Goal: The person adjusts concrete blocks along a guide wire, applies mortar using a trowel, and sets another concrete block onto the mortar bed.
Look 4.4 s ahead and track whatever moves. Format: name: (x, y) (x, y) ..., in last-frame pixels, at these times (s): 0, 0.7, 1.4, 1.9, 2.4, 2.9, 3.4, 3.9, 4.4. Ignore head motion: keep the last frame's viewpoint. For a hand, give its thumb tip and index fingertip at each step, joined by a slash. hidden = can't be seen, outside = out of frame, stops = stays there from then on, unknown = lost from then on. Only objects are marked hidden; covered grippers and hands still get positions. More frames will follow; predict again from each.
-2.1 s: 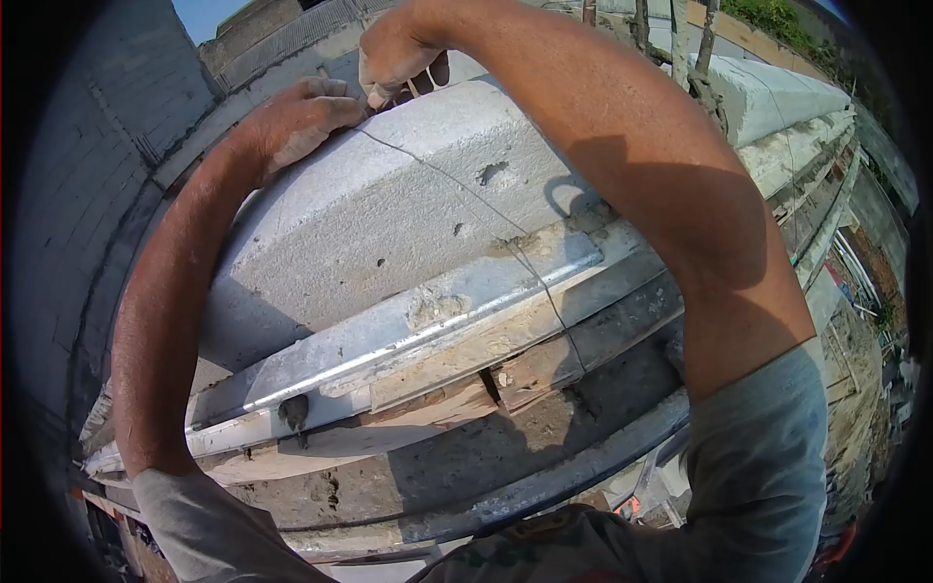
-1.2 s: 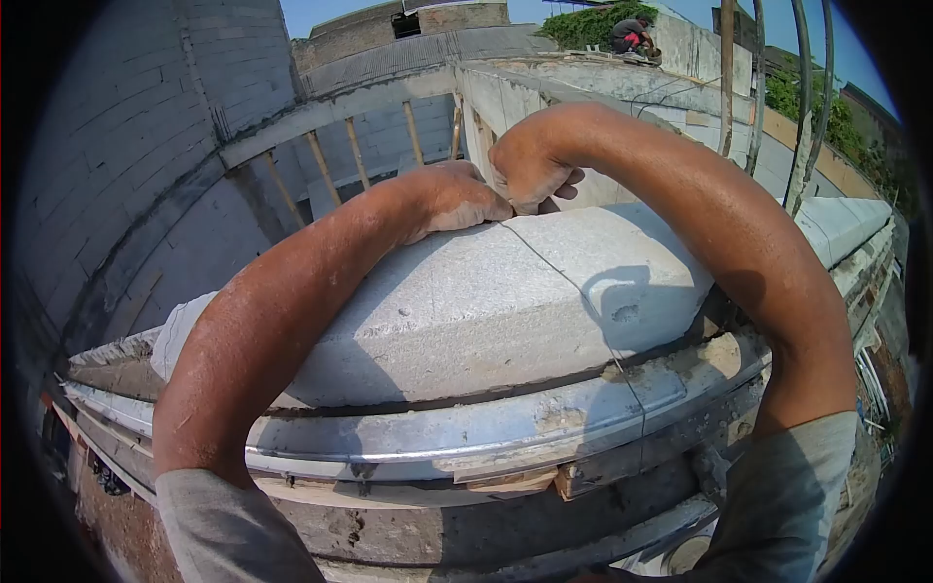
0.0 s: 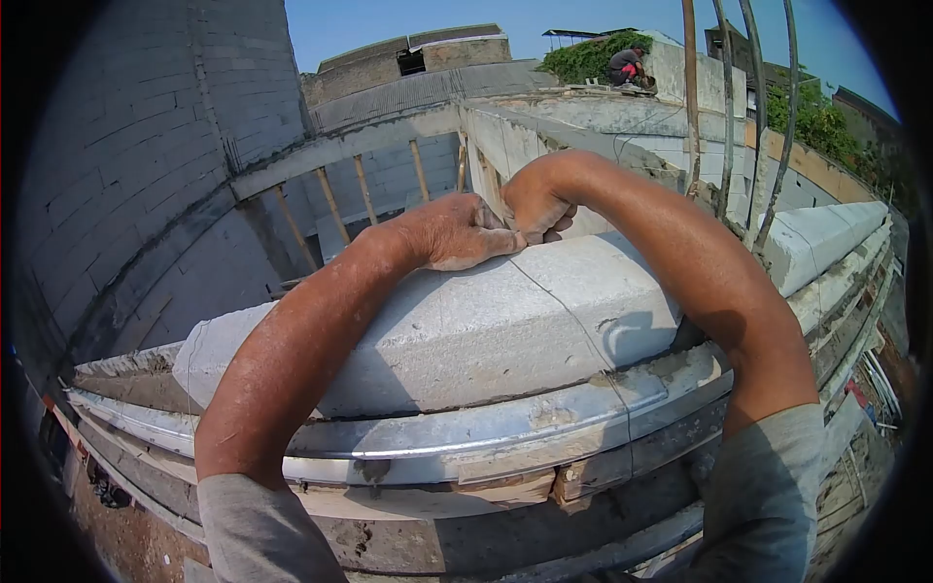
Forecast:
left hand: (518, 248)/(487, 260) (526, 245)/(484, 269) (526, 254)/(470, 268) (517, 271)/(460, 268) (502, 247)/(447, 254) (514, 237)/(450, 250) (519, 206)/(479, 262) (522, 210)/(478, 259) (549, 227)/(496, 259)
right hand: (544, 240)/(554, 237) (523, 235)/(531, 229) (497, 258)/(496, 250) (504, 259)/(500, 260) (511, 246)/(511, 248) (530, 258)/(541, 255) (538, 250)/(547, 241) (517, 235)/(511, 227) (519, 224)/(517, 218)

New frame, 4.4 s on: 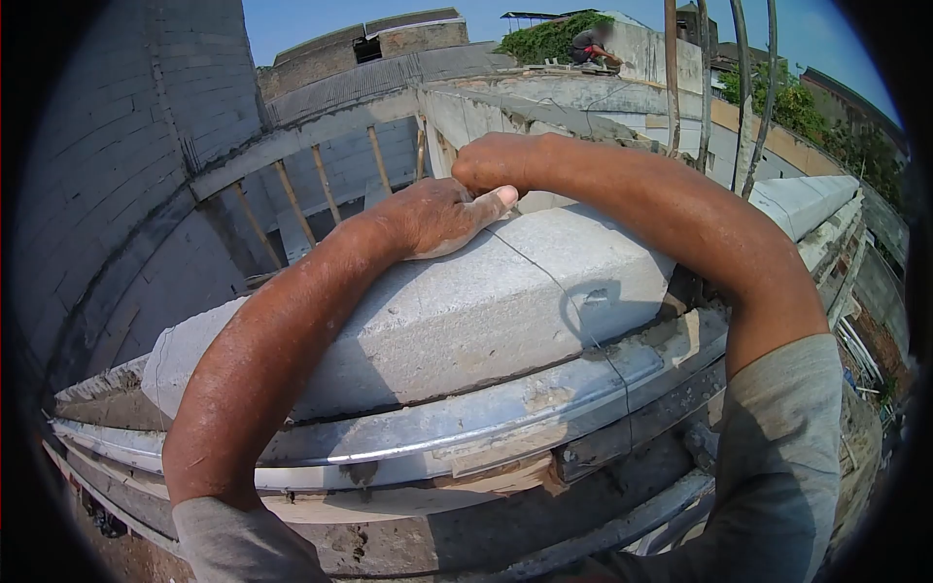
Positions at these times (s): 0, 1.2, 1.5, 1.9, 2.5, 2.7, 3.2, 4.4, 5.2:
thin metal tie wire: (563, 289) (560, 296) (560, 294) (557, 295) (558, 290) (555, 290) (561, 287) (580, 281) (555, 311)
left hand: (528, 196)/(469, 235) (508, 209)/(443, 238) (498, 222)/(475, 237) (491, 219)/(481, 220) (499, 197)/(459, 235) (506, 207)/(463, 236) (509, 215)/(473, 227) (544, 230)/(480, 237) (548, 233)/(494, 254)
right hand: (491, 198)/(488, 192) (475, 206)/(472, 214) (487, 212)/(486, 214) (485, 211)/(492, 215) (485, 224)/(503, 217) (525, 228)/(533, 218) (498, 218)/(505, 210) (506, 241)/(511, 232) (675, 182)/(685, 166)

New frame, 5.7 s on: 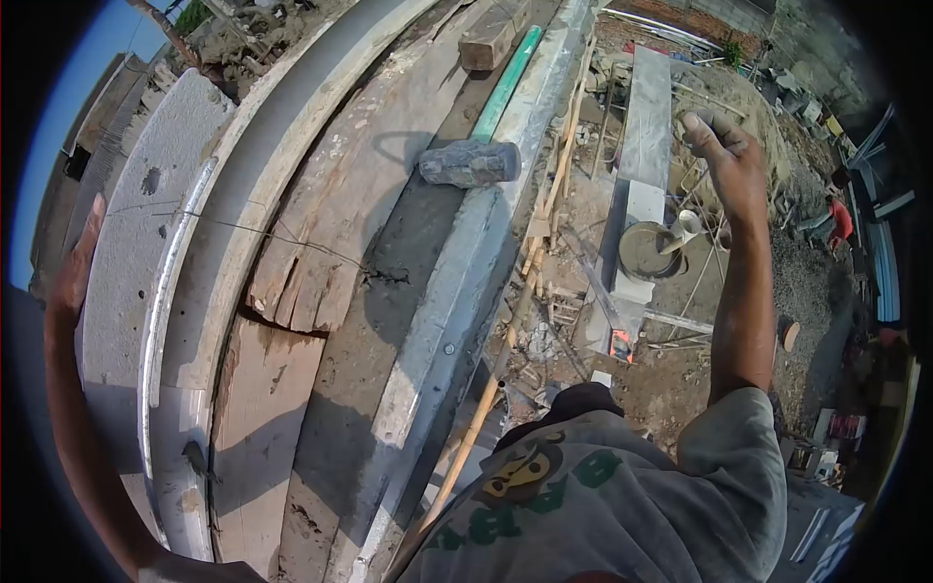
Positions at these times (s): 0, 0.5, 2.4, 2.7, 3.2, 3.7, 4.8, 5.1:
thin metal tie wire: hidden hidden hidden hidden outside outside (189, 579) (188, 582)
left hand: (102, 223)/(114, 191) (103, 384)/(83, 362) outside outside outside outside unknown
right hand: (686, 124)/(683, 128) (633, 328)/(641, 323) (487, 376)/(488, 369) (473, 456)/(470, 446) outside outside outside outside

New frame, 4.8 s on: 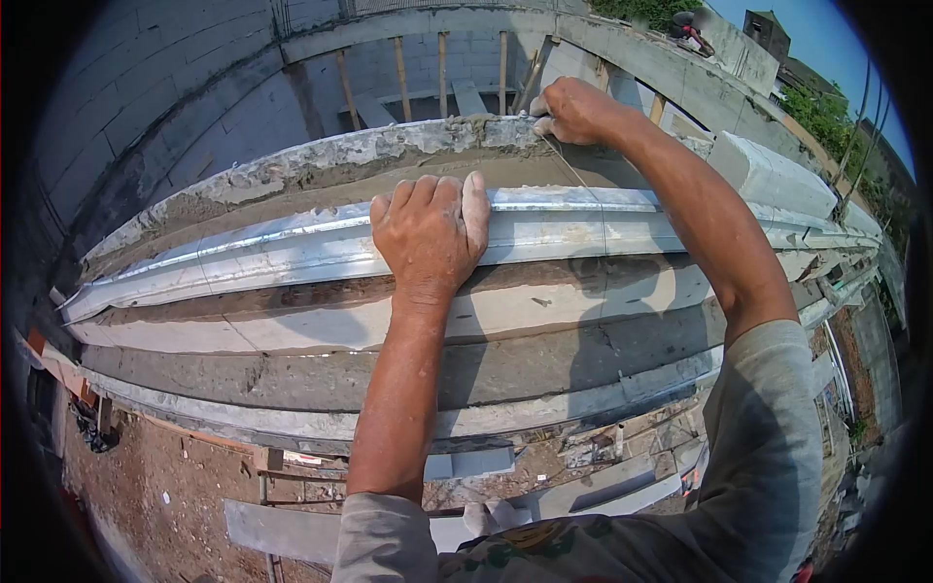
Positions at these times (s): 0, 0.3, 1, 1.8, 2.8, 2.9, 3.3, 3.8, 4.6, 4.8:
right hand: (540, 130)/(547, 118) (557, 128)/(558, 121) (575, 130)/(581, 125) (578, 118)/(583, 111) (501, 111)/(508, 100) (492, 109)/(499, 99) (538, 107)/(551, 100) (552, 103)/(556, 100) (497, 96)/(518, 93) (563, 128)/(585, 125)

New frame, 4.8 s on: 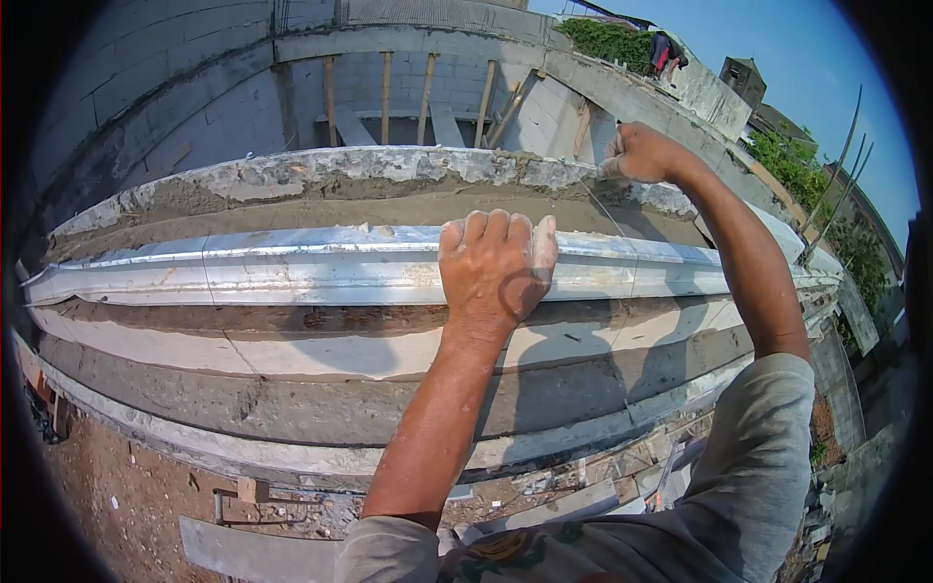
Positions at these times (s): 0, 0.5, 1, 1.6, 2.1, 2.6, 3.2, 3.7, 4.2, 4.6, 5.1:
long white concrete block: (627, 509) (627, 509) (627, 509) (627, 509) (627, 509) (627, 509) (627, 509) (634, 519) (650, 521) (646, 544) (683, 529)
left hand: (544, 228)/(518, 240) (543, 228)/(520, 237) (545, 228)/(520, 244) (549, 223)/(520, 229) (530, 213)/(480, 210) (500, 192)/(446, 171) (652, 515)/(644, 516) (532, 506)/(525, 506) (561, 493)/(552, 493) (628, 530)/(618, 518) (641, 528)/(639, 503)
right hand: (604, 180)/(621, 180) (499, 141)/(507, 133) (759, 135)/(761, 166) (730, 459)/(727, 475) (637, 497)/(627, 510) outside (605, 538)/(609, 552) (590, 519)/(607, 533) (613, 536)/(610, 538) (611, 535)/(611, 550) (627, 537)/(627, 541)

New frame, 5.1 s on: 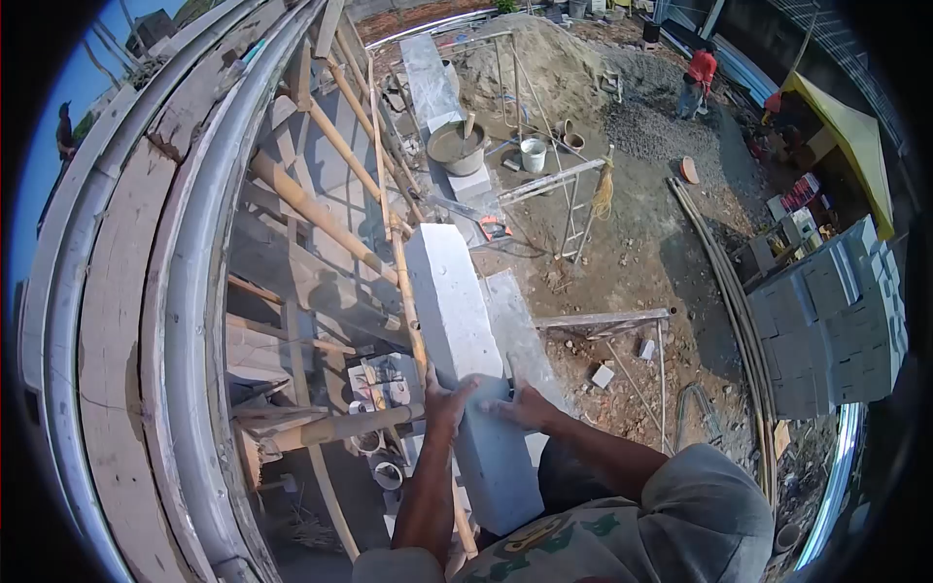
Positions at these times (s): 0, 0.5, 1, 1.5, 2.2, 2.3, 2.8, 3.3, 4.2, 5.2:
long white concrete block: (469, 376) (390, 356) hidden hidden hidden hidden hidden hidden hidden hidden
left hand: (478, 380)/(442, 363) outside/(261, 538) unknown
right hand: (488, 408)/(507, 373) (504, 512)/(431, 430) unknown

